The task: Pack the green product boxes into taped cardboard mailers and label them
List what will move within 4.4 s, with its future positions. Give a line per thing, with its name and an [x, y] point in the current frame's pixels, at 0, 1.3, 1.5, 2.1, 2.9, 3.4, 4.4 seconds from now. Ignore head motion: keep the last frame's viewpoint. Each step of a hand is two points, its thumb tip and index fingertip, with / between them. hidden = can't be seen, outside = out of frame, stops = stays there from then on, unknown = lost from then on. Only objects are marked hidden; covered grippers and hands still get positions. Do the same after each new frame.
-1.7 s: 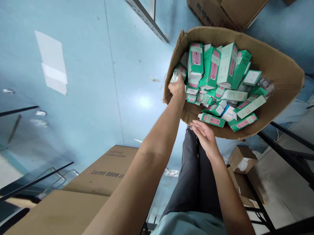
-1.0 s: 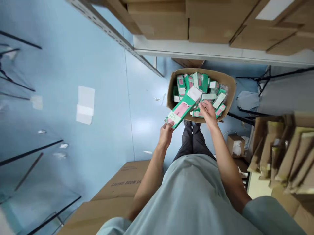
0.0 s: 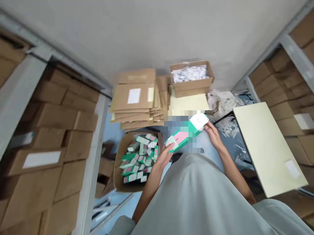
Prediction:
green and pink product box: [185, 134] [263, 103] [257, 110] [277, 126] [295, 124] [295, 115] [297, 112]
right hand: [203, 126]/[199, 123] [288, 109]/[279, 110] [290, 112]/[283, 113] [306, 131]/[300, 132] outside/[309, 119] outside/[311, 111] outside/[309, 111]

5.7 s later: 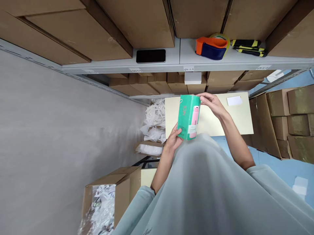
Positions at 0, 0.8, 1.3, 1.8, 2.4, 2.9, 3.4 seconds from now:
green and pink product box: [189, 117] [193, 121] [193, 112] [190, 121] [185, 119] [177, 110] [167, 106]
left hand: [182, 128]/[184, 118] [184, 129]/[189, 127] [185, 117]/[185, 115] [180, 112]/[183, 114] [175, 109]/[173, 113] [167, 117]/[167, 120] [164, 120]/[164, 121]
right hand: [198, 98]/[196, 99] [201, 103]/[199, 103] [190, 117]/[194, 109] [186, 134]/[187, 125] [181, 116]/[183, 126] [172, 101]/[178, 100] [162, 105]/[168, 98]

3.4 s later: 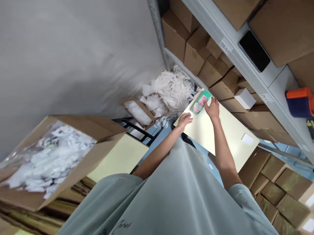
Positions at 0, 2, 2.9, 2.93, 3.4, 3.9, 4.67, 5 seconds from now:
brown cardboard mailer: hidden outside [161, 203] [169, 197] [225, 154] [235, 144] [238, 144] [238, 143]
left hand: [193, 114]/[191, 115] outside [132, 229]/[131, 202] [142, 221]/[139, 195] [211, 151]/[205, 142] [224, 140]/[224, 130] [226, 130]/[226, 131] [226, 138]/[226, 137]
right hand: [203, 101]/[210, 98] outside [217, 202]/[220, 180] [222, 196]/[224, 174] [246, 167]/[246, 162] [243, 160]/[244, 153] [249, 161]/[246, 155] [249, 153]/[246, 146]

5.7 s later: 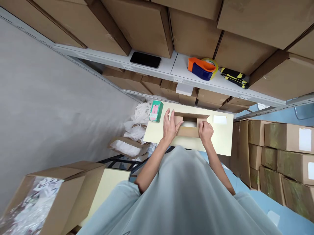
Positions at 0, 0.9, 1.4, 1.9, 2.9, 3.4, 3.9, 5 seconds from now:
orange and blue tape dispenser: [202, 69] [202, 69] [202, 69] [202, 69] [202, 69] [202, 69] [202, 69] [190, 92]
right hand: [201, 121]/[200, 125] [202, 122]/[206, 116] unknown

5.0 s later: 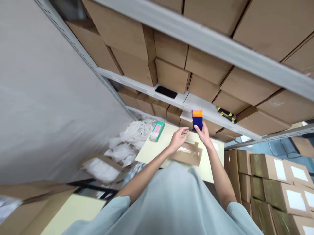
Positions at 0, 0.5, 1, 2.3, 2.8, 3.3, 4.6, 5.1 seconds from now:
orange and blue tape dispenser: [197, 120] [194, 139] [189, 147] [197, 159] [195, 151] [193, 150] [197, 153] [217, 157]
left hand: [190, 133]/[190, 129] [187, 149]/[186, 148] [187, 142]/[187, 139] [173, 150]/[171, 145] [174, 145]/[171, 142] [174, 146]/[170, 143] [179, 148]/[176, 148] [179, 148]/[176, 148]
right hand: [195, 125]/[196, 121] [188, 144]/[188, 143] [185, 154]/[188, 150] [197, 165]/[199, 162] [194, 156]/[198, 154] [190, 155]/[197, 154] [194, 158]/[198, 157] [217, 162]/[219, 162]

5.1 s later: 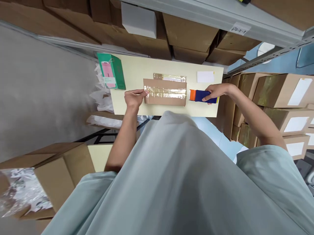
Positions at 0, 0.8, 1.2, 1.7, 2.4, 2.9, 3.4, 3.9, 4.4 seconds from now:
brown cardboard mailer: [165, 91] [165, 91] [165, 91] [165, 91] [165, 91] [162, 92] [159, 95] [162, 86] [156, 86]
orange and blue tape dispenser: [203, 96] [198, 99] [192, 91] outside outside stops
right hand: [201, 104]/[205, 101] [196, 104]/[199, 100] [192, 97]/[195, 95] outside [170, 75]/[180, 60] [166, 93]/[182, 92] [170, 94]/[178, 95] [175, 99]/[179, 98] [178, 81]/[180, 83]

